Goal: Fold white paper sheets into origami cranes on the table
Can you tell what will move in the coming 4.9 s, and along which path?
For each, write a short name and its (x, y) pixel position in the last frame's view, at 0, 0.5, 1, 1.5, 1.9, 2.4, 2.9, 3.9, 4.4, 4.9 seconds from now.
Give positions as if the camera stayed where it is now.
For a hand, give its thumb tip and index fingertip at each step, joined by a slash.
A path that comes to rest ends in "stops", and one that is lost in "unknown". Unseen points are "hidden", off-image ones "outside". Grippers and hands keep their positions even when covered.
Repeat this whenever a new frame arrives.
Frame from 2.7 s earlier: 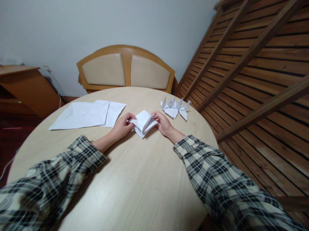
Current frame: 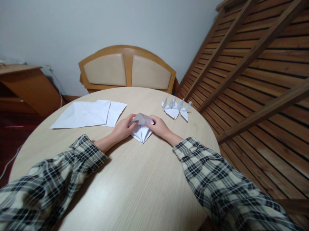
partly folded white origami paper: (142, 128) (141, 127) (143, 126) (144, 126) (144, 128) (145, 131) (146, 133) (141, 127) stops
left hand: (137, 122)/(139, 118) (135, 121)/(137, 117) (133, 115)/(137, 116) (137, 119)/(140, 117) (139, 122)/(140, 120) (141, 127)/(142, 123) (142, 130)/(137, 132) (135, 120)/(135, 121) stops
right hand: (146, 123)/(145, 123) (146, 122)/(144, 124) (150, 120)/(147, 119) (150, 120)/(147, 118) (148, 121)/(145, 118) (145, 122)/(146, 117) (146, 120)/(148, 120) (151, 120)/(147, 115) (148, 118)/(146, 124) (148, 125)/(144, 121)

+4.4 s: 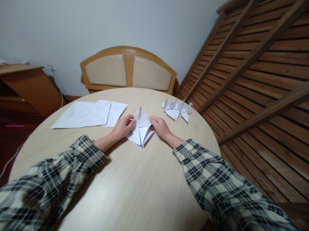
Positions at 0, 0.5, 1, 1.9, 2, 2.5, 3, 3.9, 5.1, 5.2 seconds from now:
partly folded white origami paper: (141, 128) (142, 129) (142, 129) (141, 131) (141, 132) (141, 134) (143, 137) (143, 134) (143, 130) (144, 130)
left hand: (136, 121)/(136, 122) (137, 122)/(137, 122) (136, 121)/(137, 122) (137, 122)/(138, 120) (138, 122)/(138, 120) (139, 125)/(140, 121) (141, 129)/(142, 124) (140, 130)/(142, 114) (144, 128)/(141, 126) (144, 128)/(141, 125)
right hand: (148, 118)/(147, 125) (149, 126)/(144, 122) (151, 118)/(147, 122) (144, 124)/(143, 121) (144, 125)/(143, 122) (143, 126)/(145, 126) (145, 120)/(146, 123) (146, 125)/(146, 116) (148, 121)/(147, 117) (149, 121)/(147, 117)

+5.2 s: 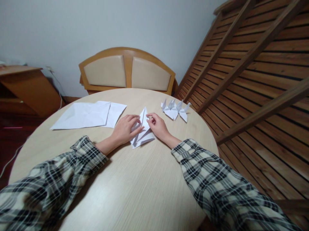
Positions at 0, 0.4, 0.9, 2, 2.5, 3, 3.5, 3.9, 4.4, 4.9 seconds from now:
partly folded white origami paper: (143, 130) (144, 129) (144, 127) (138, 123) (141, 120) (143, 122) (142, 125) (140, 130) (139, 131) (140, 128)
left hand: (143, 128)/(140, 125) (146, 136)/(144, 123) (143, 132)/(144, 119) (139, 119)/(141, 117) (132, 113)/(142, 119) (137, 120)/(138, 120) (138, 120)/(137, 121) (139, 122)/(135, 125) (138, 121)/(134, 125) (138, 121)/(138, 122)
right hand: (148, 121)/(146, 117) (148, 121)/(146, 117) (148, 121)/(144, 115) (144, 118)/(146, 122) (146, 118)/(149, 121) (148, 116)/(150, 122) (147, 118)/(148, 123) (143, 122)/(147, 127) (142, 124)/(147, 129) (144, 121)/(147, 126)

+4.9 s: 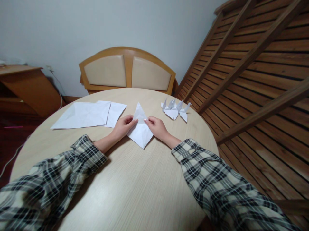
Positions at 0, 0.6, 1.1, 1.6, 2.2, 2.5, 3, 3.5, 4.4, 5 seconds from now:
partly folded white origami paper: (141, 128) (143, 123) (138, 120) (142, 126) (142, 128) (142, 129) (144, 130) (145, 132) (142, 130) (142, 130)
left hand: (139, 121)/(138, 122) (139, 122)/(137, 124) (134, 118)/(134, 118) (140, 127)/(142, 121) (144, 136)/(144, 126) (145, 139)/(145, 128) (145, 140)/(146, 129) (147, 144)/(147, 131) (139, 131)/(142, 127) (147, 141)/(144, 127)
right hand: (144, 120)/(147, 126) (147, 116)/(149, 122) (148, 118)/(148, 115) (148, 124)/(146, 121) (153, 123)/(149, 124) (152, 125)/(148, 127) (151, 123)/(149, 127) (151, 124)/(149, 128) (146, 128)/(144, 126) (144, 128)/(144, 126)

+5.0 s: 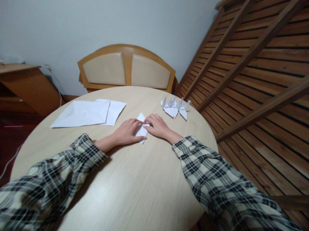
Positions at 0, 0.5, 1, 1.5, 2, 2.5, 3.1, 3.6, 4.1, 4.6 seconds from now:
left hand: (147, 139)/(144, 125) (145, 145)/(144, 123) (145, 145)/(145, 122) (145, 144)/(144, 124) (145, 144)/(144, 122) (144, 131)/(144, 121) (131, 114)/(133, 117) (130, 116)/(135, 116) (131, 125)/(138, 119) (131, 125)/(139, 124)
right hand: (144, 126)/(144, 124) (141, 133)/(144, 124) (141, 131)/(146, 123) (144, 126)/(148, 121) (149, 122)/(147, 121) (145, 127)/(143, 127) stops

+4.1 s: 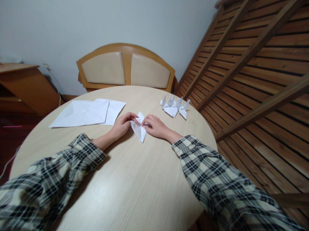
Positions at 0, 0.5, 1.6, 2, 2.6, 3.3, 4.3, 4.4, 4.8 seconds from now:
left hand: (130, 124)/(137, 119) (130, 124)/(138, 123) (137, 126)/(138, 122) (139, 126)/(138, 121) (139, 127)/(137, 127) (137, 129)/(138, 126) (140, 134)/(139, 125) stops

